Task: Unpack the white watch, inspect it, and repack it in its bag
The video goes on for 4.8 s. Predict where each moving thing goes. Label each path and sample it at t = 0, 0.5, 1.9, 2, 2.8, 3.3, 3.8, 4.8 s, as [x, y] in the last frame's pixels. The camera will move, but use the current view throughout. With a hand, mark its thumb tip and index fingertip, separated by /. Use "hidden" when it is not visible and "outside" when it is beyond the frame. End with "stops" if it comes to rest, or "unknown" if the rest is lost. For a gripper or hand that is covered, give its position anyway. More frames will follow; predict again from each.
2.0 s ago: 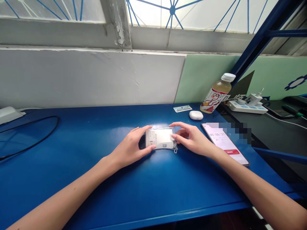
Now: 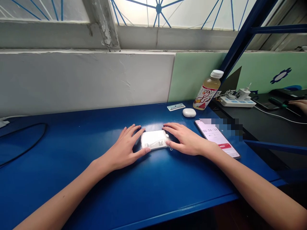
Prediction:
right hand: [166, 143]/[161, 129] [164, 142]/[162, 128] [173, 134]/[161, 131] [172, 134]/[164, 136] [164, 143]/[161, 137] [167, 139]/[164, 136] [172, 141]/[168, 133] [170, 136]/[166, 134]

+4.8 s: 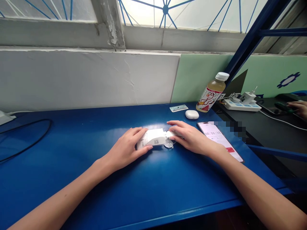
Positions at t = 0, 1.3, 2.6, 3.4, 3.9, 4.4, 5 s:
white wristwatch: [170, 134] [168, 127] [148, 127] [148, 127] [148, 129] [148, 128] [152, 131]
clear plastic bag with white card and round tag: [153, 139] [138, 140] stops
left hand: [151, 147]/[149, 131] [151, 150]/[155, 127] [156, 140]/[163, 149] [152, 135]/[164, 142] [154, 137]/[164, 143] [155, 137]/[161, 145] [158, 143]/[164, 147]
right hand: [172, 137]/[168, 135] [174, 129]/[168, 123] [144, 113]/[128, 119] [152, 108]/[131, 114] [153, 110]/[135, 116] [153, 109]/[136, 114] [152, 109]/[149, 116]

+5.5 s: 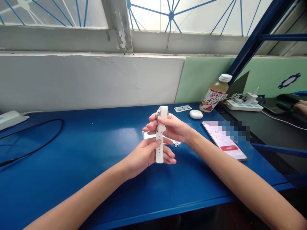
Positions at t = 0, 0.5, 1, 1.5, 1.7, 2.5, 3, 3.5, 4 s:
white wristwatch: [161, 127] [175, 120] [176, 119] [169, 138] [166, 134] [166, 133] [159, 128] [172, 126] [174, 131]
clear plastic bag with white card and round tag: [152, 136] [152, 136] [152, 136] [152, 136] [152, 136] [152, 136] [152, 136] [161, 138] [156, 136]
left hand: [163, 138]/[172, 143] [162, 140]/[167, 122] [167, 139]/[166, 121] [173, 142]/[178, 146] [170, 139]/[175, 145] [172, 141]/[174, 151] [154, 134]/[154, 127] [163, 149]/[161, 128] [154, 144]/[156, 128]
right hand: [158, 118]/[151, 119] [182, 103]/[175, 105] [174, 113]/[173, 113] [167, 115]/[158, 110] [169, 112]/[157, 113] [173, 111]/[153, 119] [169, 133]/[161, 121] [176, 130]/[172, 124] [179, 133]/[175, 130]

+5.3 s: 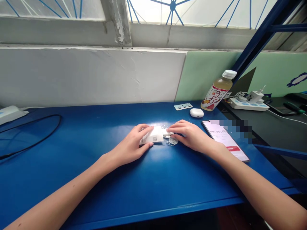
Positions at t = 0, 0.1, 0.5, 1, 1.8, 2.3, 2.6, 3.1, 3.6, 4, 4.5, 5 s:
white wristwatch: [167, 133] [166, 133] [165, 132] hidden hidden hidden hidden hidden hidden [169, 131] [162, 137] [165, 139]
clear plastic bag with white card and round tag: [153, 135] [153, 135] [153, 134] [155, 134] [155, 135] [155, 135] [156, 135] [156, 135] [162, 136] [165, 133] [161, 143] [165, 143]
left hand: [152, 142]/[155, 128] [152, 142]/[155, 128] [152, 141]/[155, 127] [152, 142]/[158, 128] [153, 143]/[158, 130] [152, 143]/[158, 130] [153, 143]/[158, 130] [153, 143]/[158, 130] [154, 143]/[162, 130] [153, 140]/[162, 131] [158, 136]/[155, 136] [151, 134]/[150, 134]
right hand: [172, 136]/[165, 133] [171, 136]/[164, 134] [174, 136]/[170, 137] [170, 141]/[161, 138] [168, 141]/[160, 133] [166, 145]/[160, 135] [164, 149]/[160, 134] [163, 148]/[159, 132] [172, 132]/[165, 129] [176, 125]/[175, 123] [169, 129]/[166, 128] [170, 129]/[168, 129]

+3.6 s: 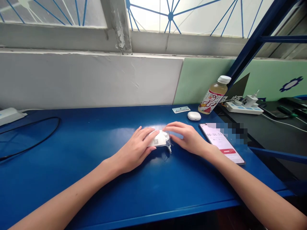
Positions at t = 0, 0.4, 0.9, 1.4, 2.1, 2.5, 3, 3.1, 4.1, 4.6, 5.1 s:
white wristwatch: hidden [167, 133] [160, 140] [163, 142] [162, 142] [162, 141] stops
clear plastic bag with white card and round tag: [160, 139] [162, 135] [159, 145] [163, 145] [162, 144] [162, 143] [163, 144] [163, 144] [158, 139] stops
left hand: [153, 146]/[160, 132] [151, 143]/[160, 133] [156, 139]/[154, 139] [149, 137]/[148, 137] [157, 153]/[154, 127] [158, 155]/[155, 131] [159, 161]/[156, 132] [159, 161]/[156, 131] [154, 151]/[151, 130] stops
right hand: [170, 135]/[163, 132] [174, 128]/[172, 126] [166, 132]/[164, 131] [168, 132]/[166, 131] [170, 159]/[162, 128] [171, 159]/[165, 126] [173, 157]/[167, 126] [173, 158]/[167, 127] [174, 139]/[169, 129] [172, 151]/[167, 128] [172, 152]/[167, 130]

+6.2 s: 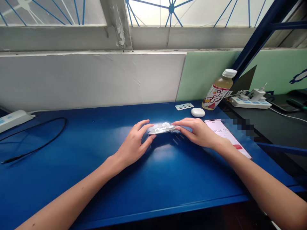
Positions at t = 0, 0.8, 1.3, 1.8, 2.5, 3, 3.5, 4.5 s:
white wristwatch: [163, 129] hidden hidden hidden hidden hidden hidden [174, 135]
clear plastic bag with white card and round tag: [162, 129] [162, 138] [162, 138] [161, 138] [159, 137] [157, 136] stops
left hand: [153, 136]/[154, 127] [158, 146]/[155, 130] [157, 148]/[154, 130] [157, 148]/[154, 129] [156, 146]/[152, 129] stops
right hand: [177, 130]/[170, 128] [173, 143]/[169, 127] [171, 147]/[168, 128] [169, 138]/[166, 128] [178, 132]/[169, 131] [173, 138]/[167, 131] [171, 141]/[168, 137] [172, 141]/[169, 134]

